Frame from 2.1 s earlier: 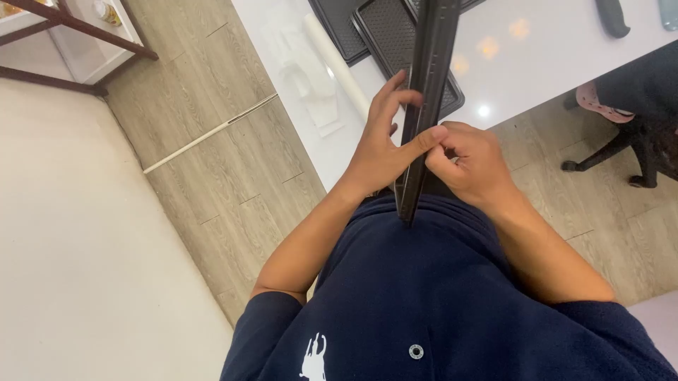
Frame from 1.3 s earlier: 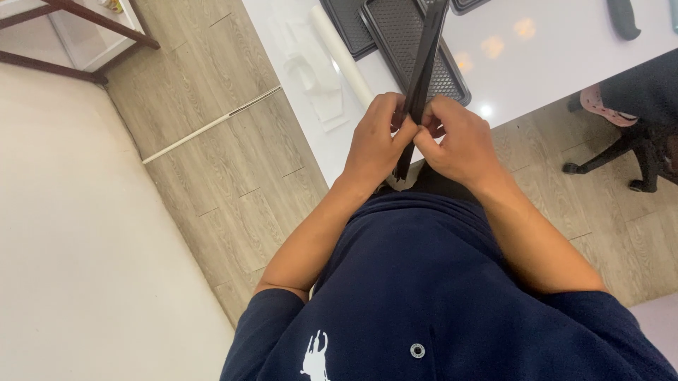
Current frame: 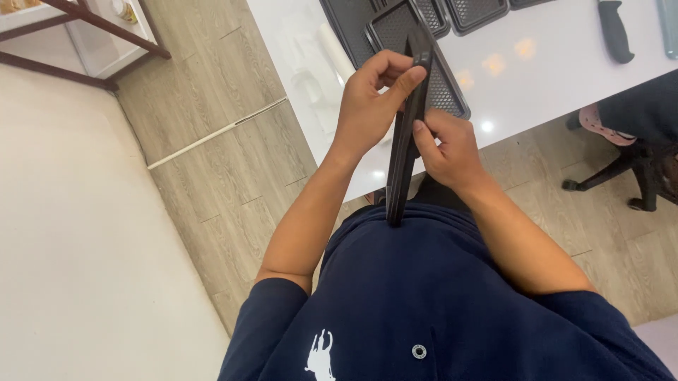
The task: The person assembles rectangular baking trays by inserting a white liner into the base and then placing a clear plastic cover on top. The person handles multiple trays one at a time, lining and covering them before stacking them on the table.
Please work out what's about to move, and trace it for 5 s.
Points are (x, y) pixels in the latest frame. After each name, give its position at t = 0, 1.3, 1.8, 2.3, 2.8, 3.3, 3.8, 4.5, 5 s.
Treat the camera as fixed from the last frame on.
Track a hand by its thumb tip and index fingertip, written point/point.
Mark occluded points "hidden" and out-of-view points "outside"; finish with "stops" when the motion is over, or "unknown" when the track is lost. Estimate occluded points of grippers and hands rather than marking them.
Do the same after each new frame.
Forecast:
dark rectangular textured tray: (406, 132) (374, 87) (432, 46) (539, 11) (545, 13) stops
dark rectangular textured tray: (409, 132) (607, 104) outside outside (564, 12) (444, 101) (441, 146) (444, 97) (514, 50)
dark rectangular textured tray: (411, 132) (624, 97) outside outside outside (489, 82) (475, 141) (562, 101) (554, 54)
left hand: (420, 70)/(415, 75) (445, 103)/(441, 98) (479, 79)/(492, 80) (485, 74)/(506, 63) outside (469, 95)/(456, 79) (466, 145)/(463, 126) (447, 89)/(434, 77) (535, 87)/(512, 75)
right hand: (419, 122)/(433, 144) outside outside outside (564, 34)/(565, 40) (454, 115)/(456, 118) (450, 158)/(450, 159) (545, 125)/(549, 134) (501, 135)/(500, 141)

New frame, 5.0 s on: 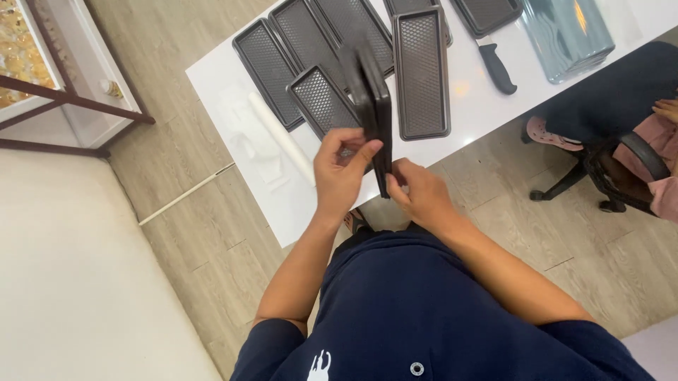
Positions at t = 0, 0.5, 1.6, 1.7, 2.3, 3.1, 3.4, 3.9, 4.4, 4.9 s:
dark rectangular textured tray: (367, 111) (269, 115) (315, 132) (331, 112) (385, 11) (378, 63) stops
dark rectangular textured tray: (381, 116) (403, 132) (476, 77) (482, 57) outside (468, 23) stops
dark rectangular textured tray: (326, 109) (326, 109) (326, 109) (326, 109) (326, 109) (330, 103) (314, 145) (296, 176) (299, 166) (334, 158)
dark rectangular textured tray: hidden hidden hidden hidden hidden (332, 106) (322, 146) (307, 175) (306, 165) (341, 158)
left hand: (380, 141)/(363, 132) (267, 131)/(249, 129) (332, 112)/(324, 108) (344, 89)/(336, 86) (391, 22)/(380, 22) (344, 126)/(334, 124) (319, 171)/(316, 162) (302, 198)/(303, 186) (314, 194)/(309, 185) (335, 204)/(324, 172)
right hand: (387, 176)/(393, 180) (414, 160)/(417, 167) (506, 96)/(510, 77) (511, 75)/(518, 55) outside (369, 131)/(364, 121) (326, 178)/(329, 170) (311, 200)/(314, 201) (328, 190)/(334, 195) (332, 186)/(334, 192)

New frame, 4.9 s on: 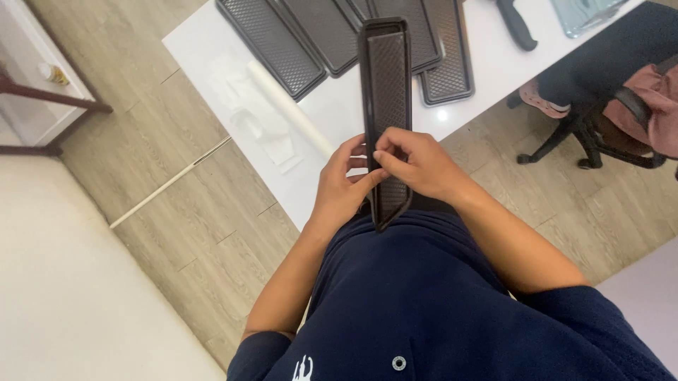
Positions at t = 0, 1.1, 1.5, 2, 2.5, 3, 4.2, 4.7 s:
dark rectangular textured tray: (387, 119) (391, 130) (390, 117) (366, 136) (367, 127) (368, 142) (375, 131) (356, 154)
dark rectangular textured tray: (389, 119) (393, 130) (391, 118) (367, 137) (370, 128) (370, 143) (381, 133) (365, 155)
left hand: (388, 170)/(367, 137) (385, 154)/(376, 114) (398, 103)/(386, 59) (368, 102)/(373, 95) (372, 120)/(375, 110) (366, 124)/(372, 117) (379, 142)/(378, 134) (359, 155)/(362, 149)
right hand: (379, 152)/(380, 159) (384, 109)/(390, 119) (400, 88)/(401, 112) (378, 123)/(388, 138) (382, 106)/(389, 140) (379, 122)/(386, 110) (399, 117)/(400, 117) (389, 131)/(380, 118)

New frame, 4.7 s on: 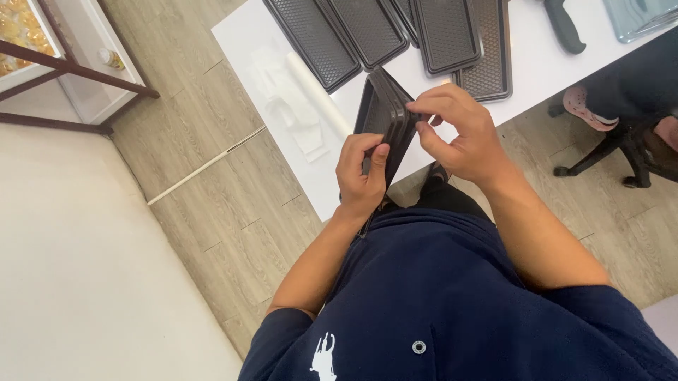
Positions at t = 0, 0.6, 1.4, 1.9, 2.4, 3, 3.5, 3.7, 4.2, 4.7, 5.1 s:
dark rectangular textured tray: (381, 143) (381, 166) (376, 170) (370, 145) (344, 108) (374, 95) (363, 121) (362, 130) (358, 111) (365, 94) (362, 83)
dark rectangular textured tray: (390, 143) (385, 168) (387, 173) (390, 166) (402, 134) (421, 93) (405, 116) (397, 129) (406, 110) (410, 92) (399, 96)
left hand: (384, 142)/(387, 137) (370, 160)/(381, 161) (363, 136)/(372, 136) (337, 121)/(353, 120) (306, 90)/(325, 89) (353, 127)/(360, 121) (350, 139)/(365, 126) (354, 139)/(365, 125) (374, 156)/(365, 117) (373, 154)/(364, 134) (357, 147)/(348, 123)
right hand: (416, 122)/(408, 108) (415, 124)/(413, 124) (424, 108)/(413, 103) (512, 120)/(418, 119) (427, 149)/(390, 144) (421, 127)/(402, 115) (408, 138)/(392, 134) (410, 135)/(396, 129) (418, 119)/(402, 111) (425, 107)/(423, 113) (398, 113)/(397, 104)

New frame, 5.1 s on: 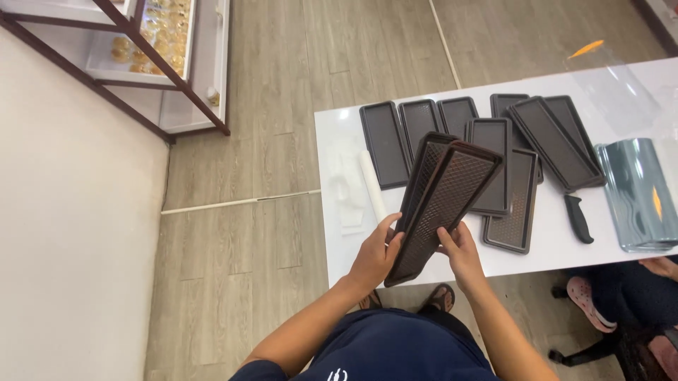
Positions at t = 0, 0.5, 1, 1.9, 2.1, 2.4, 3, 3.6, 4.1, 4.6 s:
dark rectangular textured tray: (422, 190) (401, 202) (404, 193) (426, 205) (410, 208) (437, 196) (416, 171) (428, 190) (420, 181) (420, 181)
dark rectangular textured tray: (443, 212) (438, 226) (443, 223) (456, 228) (446, 228) (467, 213) (549, 183) (535, 165) (484, 191) (484, 191)
left hand: (399, 235)/(398, 214) (412, 269)/(415, 252) (415, 259)/(421, 238) (417, 265)/(421, 235) (414, 276)/(418, 237) (424, 250)/(431, 268) (426, 206)/(441, 183) (453, 221)/(448, 203) (389, 262)/(401, 258) (491, 265)/(497, 264)
right hand: (439, 224)/(438, 217) (453, 231)/(452, 228) (466, 232)/(465, 229) (464, 232)/(459, 231) (459, 236)/(454, 237) (468, 222)/(465, 224) (574, 203)/(572, 202) (515, 180)/(522, 170) (418, 256)/(415, 243) (471, 344)/(475, 335)

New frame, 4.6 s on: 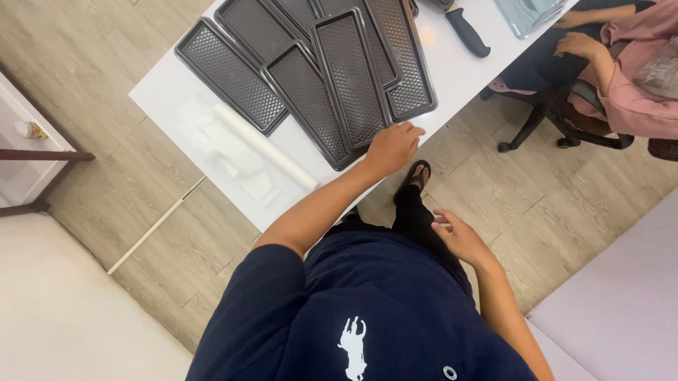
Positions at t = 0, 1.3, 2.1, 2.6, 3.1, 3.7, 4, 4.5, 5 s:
dark rectangular textured tray: (406, 58) (446, 61) (361, 107) (368, 62) (374, 10) stops
dark rectangular textured tray: outside outside outside outside outside outside (408, 19) (421, 15) (417, 20)
dark rectangular textured tray: (309, 106) (309, 106) (309, 106) (309, 106) (309, 106) (309, 106) (309, 106) (319, 101) (314, 129)
dark rectangular textured tray: (352, 79) (352, 79) (352, 79) (352, 79) (358, 101) (376, 76) (389, 71) (376, 67) (376, 67)
left hand: (417, 140)/(422, 135) (450, 160)/(455, 154) (366, 206)/(377, 199) (331, 145)/(299, 136) (329, 156)/(315, 152) (377, 125)/(356, 129) (400, 101)/(373, 109) (342, 118)/(334, 129) (341, 162)/(340, 173)
right hand: (434, 225)/(434, 211) (478, 127)/(473, 140) (384, 165)/(380, 148) (398, 102)/(401, 90) (437, 22)/outside (429, 60)/(426, 57) (448, 74)/(438, 77) (441, 72)/(437, 75) (392, 105)/(381, 102)

